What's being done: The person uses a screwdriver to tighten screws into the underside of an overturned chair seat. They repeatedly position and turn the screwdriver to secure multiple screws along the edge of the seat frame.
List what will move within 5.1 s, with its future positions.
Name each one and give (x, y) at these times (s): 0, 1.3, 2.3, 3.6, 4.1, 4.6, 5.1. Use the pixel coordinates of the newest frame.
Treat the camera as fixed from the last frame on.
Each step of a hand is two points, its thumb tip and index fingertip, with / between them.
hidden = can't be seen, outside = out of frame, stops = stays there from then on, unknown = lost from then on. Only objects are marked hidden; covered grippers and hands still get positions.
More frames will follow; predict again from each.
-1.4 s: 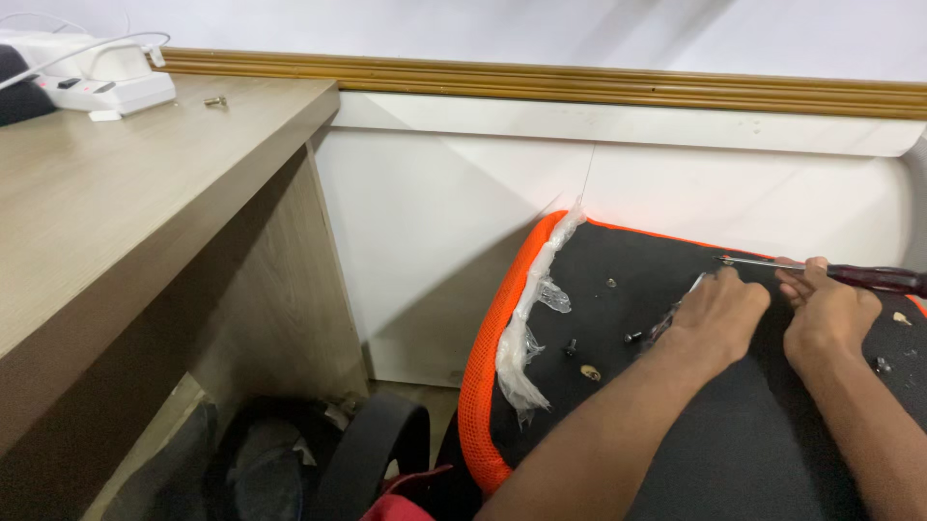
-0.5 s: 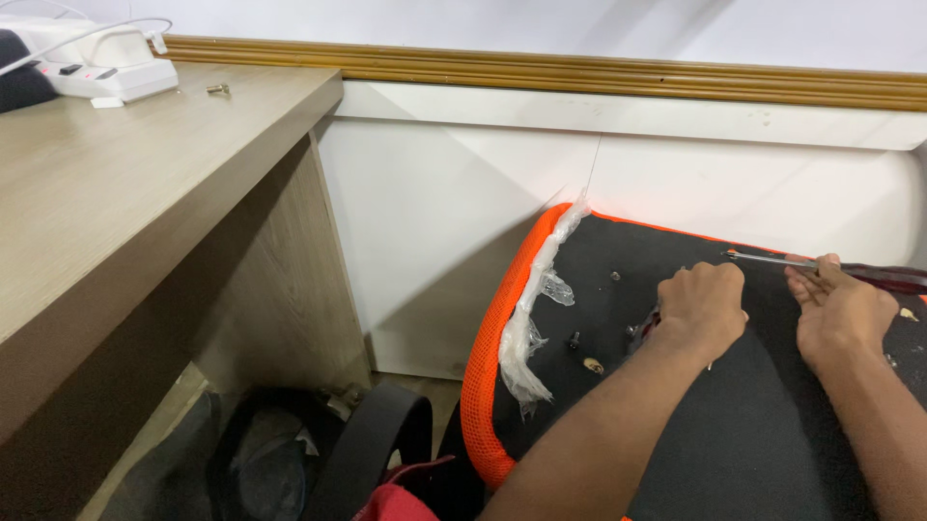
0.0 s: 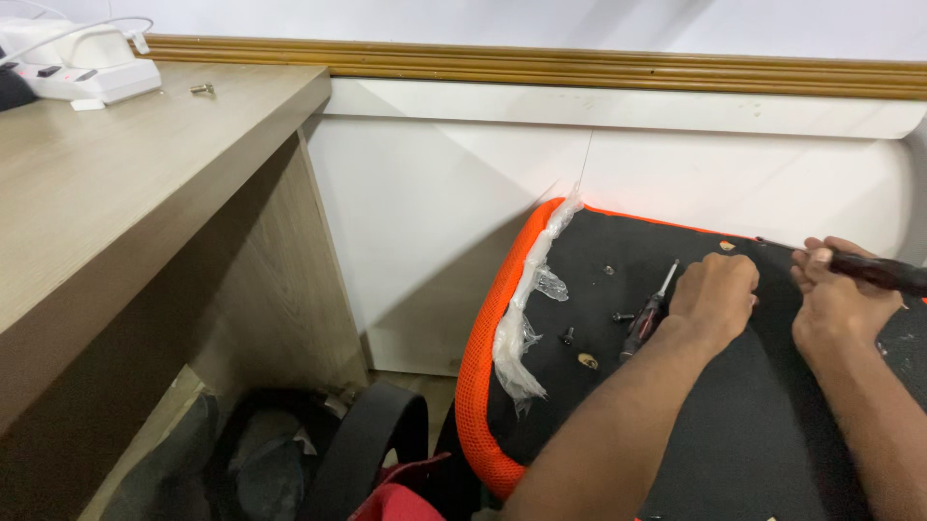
large screwdriver with dark red and black handle: (855, 265) (883, 264) (869, 250) (841, 232) (833, 225) (827, 222) (862, 210)
left hand: (752, 296)/(739, 302) (731, 226)/(732, 229) (701, 227)/(703, 228) (691, 219)/(690, 218) (697, 221)/(695, 216) (702, 219)/(699, 210) (708, 222)/(701, 214)
right hand: (817, 253)/(829, 248) (853, 238)/(845, 243) (836, 229)/(830, 230) (813, 213)/(805, 218) (805, 213)/(806, 213) (791, 217)/(811, 209) (821, 198)/(831, 202)

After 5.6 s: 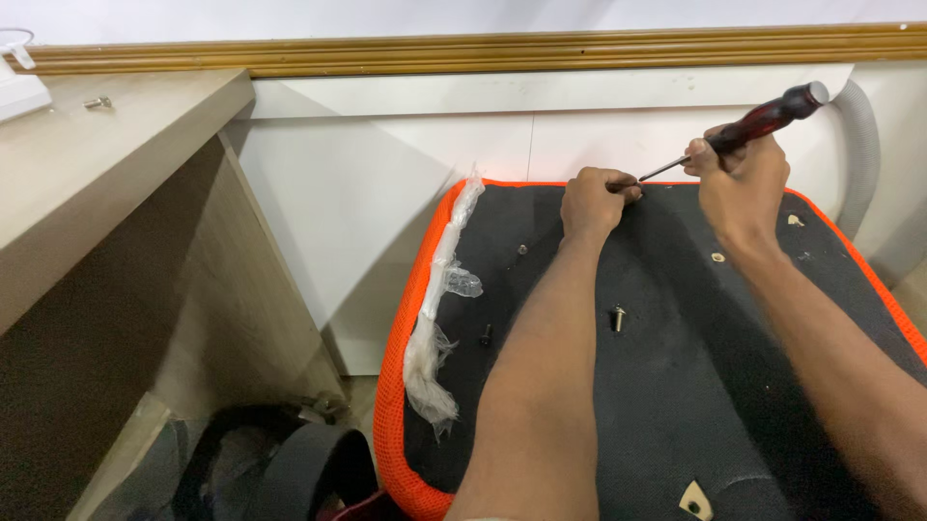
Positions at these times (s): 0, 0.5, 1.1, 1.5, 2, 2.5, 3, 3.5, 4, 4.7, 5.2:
large screwdriver with dark red and black handle: (736, 135) (707, 119) (668, 104) (671, 101) (653, 104) (637, 102) (679, 96) (687, 110) (685, 109) (680, 111) (678, 105)
left hand: (637, 193)/(635, 187) (640, 193)/(636, 186) (649, 192)/(636, 188) (657, 190)/(609, 177) (642, 197)/(592, 186) (640, 203)/(595, 188) (671, 181)/(647, 174) (656, 183)/(654, 180) (650, 188)/(653, 181) (650, 180)/(648, 181) (647, 199)/(646, 181)
right hand: (697, 144)/(709, 141) (673, 135)/(691, 136) (637, 121)/(673, 120) (636, 122)/(675, 121) (621, 119)/(658, 118) (607, 121)/(643, 120) (652, 123)/(683, 129) (650, 120)/(681, 132) (667, 119)/(663, 103) (646, 125)/(672, 121) (655, 127)/(682, 119)

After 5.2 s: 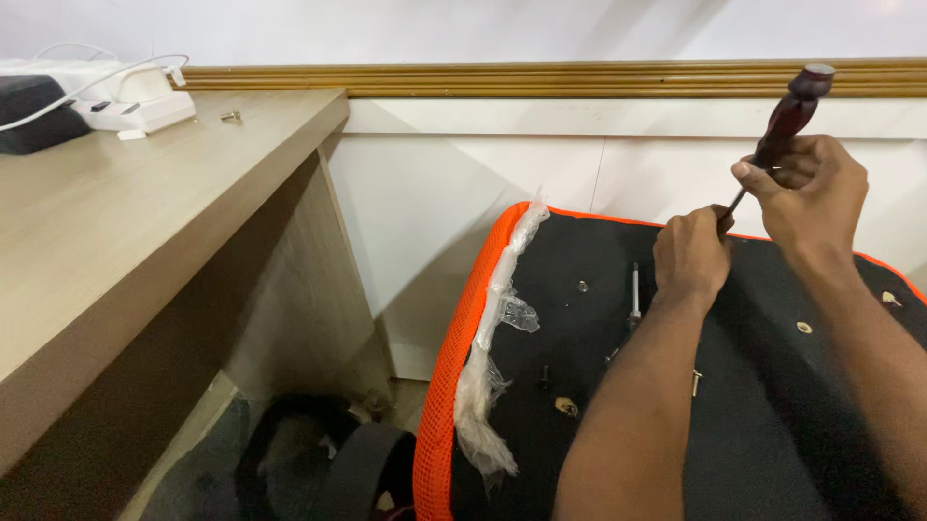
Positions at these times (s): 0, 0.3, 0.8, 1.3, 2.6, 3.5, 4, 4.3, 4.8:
large screwdriver with dark red and black handle: (771, 146) (766, 143) (773, 146) (749, 146) (763, 147) (756, 144) (757, 150) (760, 145) (766, 147)
left hand: (728, 241)/(726, 221) (727, 219)/(725, 215) (727, 229)/(732, 207) (721, 218)/(725, 209) (727, 211)/(723, 211) (718, 216)/(728, 208) (738, 205)/(723, 210) (722, 214)/(731, 206) (740, 207)/(720, 211)
right hand: (743, 168)/(774, 160) (737, 166)/(775, 153) (755, 164)/(765, 154) (728, 163)/(736, 150) (736, 167)/(753, 155) (740, 163)/(748, 158) (726, 165)/(759, 159) (753, 161)/(742, 153) (737, 163)/(770, 161)

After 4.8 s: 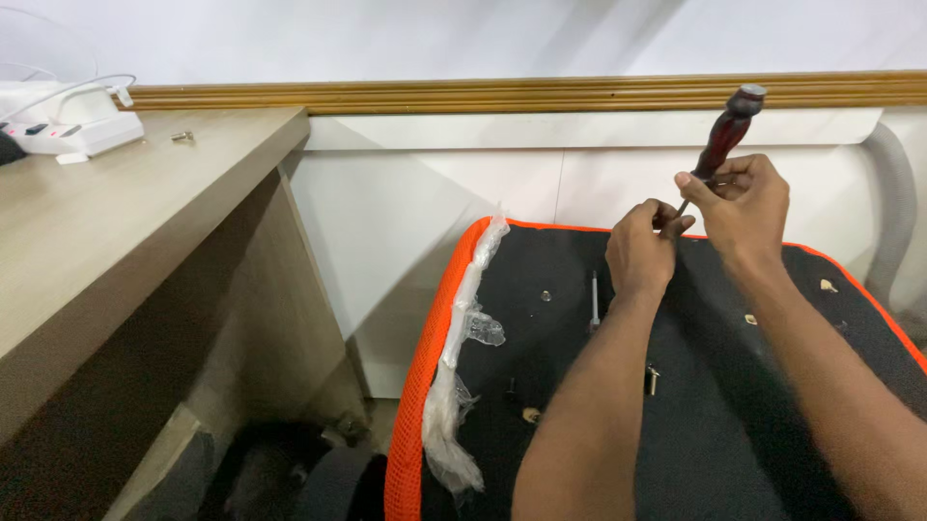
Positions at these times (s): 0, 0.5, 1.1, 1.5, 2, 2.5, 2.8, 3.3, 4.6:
large screwdriver with dark red and black handle: (708, 161) (707, 157) (726, 158) (705, 160) (705, 159) (699, 163) (690, 163) (696, 163) (698, 161)
right hand: (683, 177)/(713, 174) (699, 173)/(690, 162) (692, 170)/(725, 171) (683, 176)/(700, 164) (688, 174)/(697, 172) (681, 175)/(693, 165) (694, 181)/(679, 170) (687, 180)/(697, 168) (687, 177)/(684, 162)

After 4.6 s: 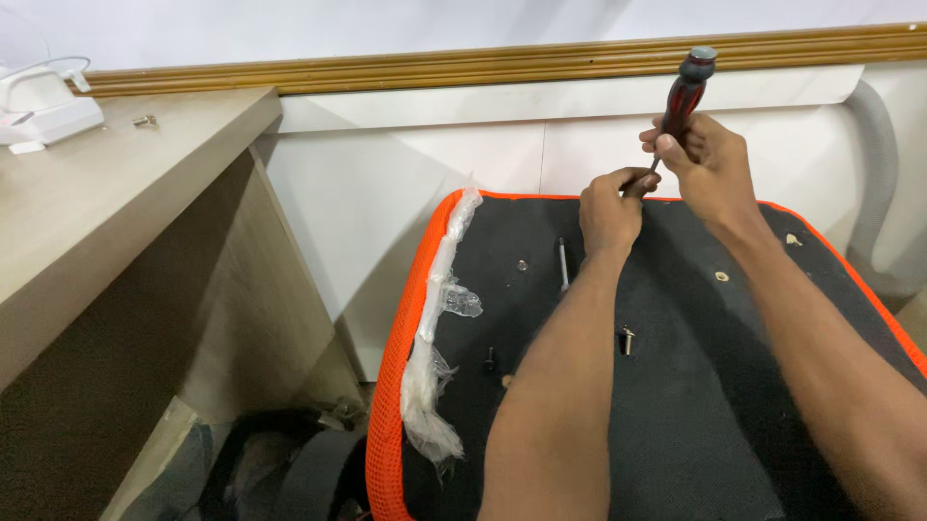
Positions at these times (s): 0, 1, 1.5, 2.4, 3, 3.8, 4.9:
right hand: (661, 141)/(658, 125) (656, 144)/(660, 127) (648, 144)/(672, 139) (656, 138)/(658, 124) (650, 150)/(672, 138) (646, 149)/(662, 133) (667, 138)/(669, 114)

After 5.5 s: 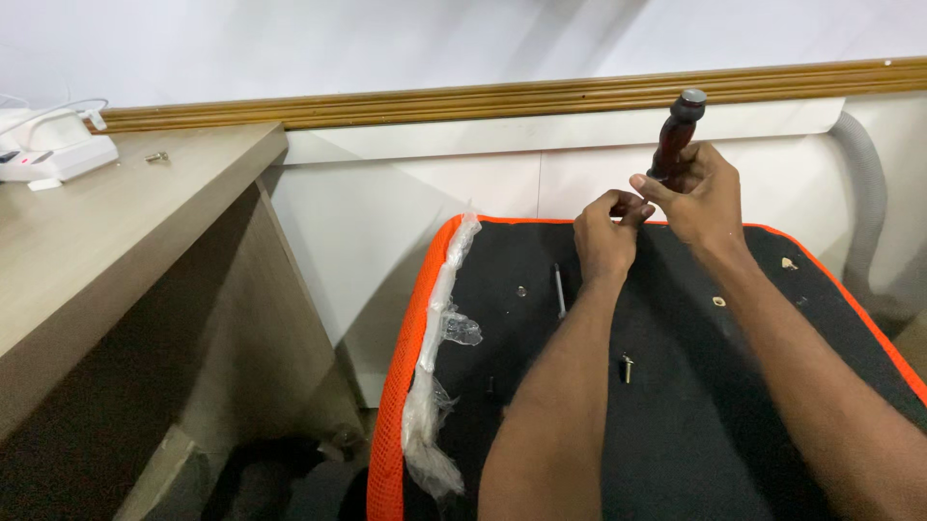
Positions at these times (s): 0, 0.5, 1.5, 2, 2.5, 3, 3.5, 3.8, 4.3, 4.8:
left hand: (651, 207)/(640, 209) (633, 204)/(641, 205) (648, 202)/(639, 207) (639, 205)/(632, 209) (629, 204)/(632, 205) (646, 209)/(639, 210) (644, 204)/(647, 205) (643, 202)/(643, 201) (649, 205)/(645, 209) (638, 206)/(646, 207)
right hand: (638, 178)/(664, 163) (655, 175)/(652, 163) (642, 177)/(669, 165) (636, 175)/(663, 164) (640, 162)/(641, 153) (642, 171)/(660, 169) (656, 167)/(653, 157) (655, 172)/(668, 164) (656, 166)/(653, 155) (647, 169)/(652, 159)

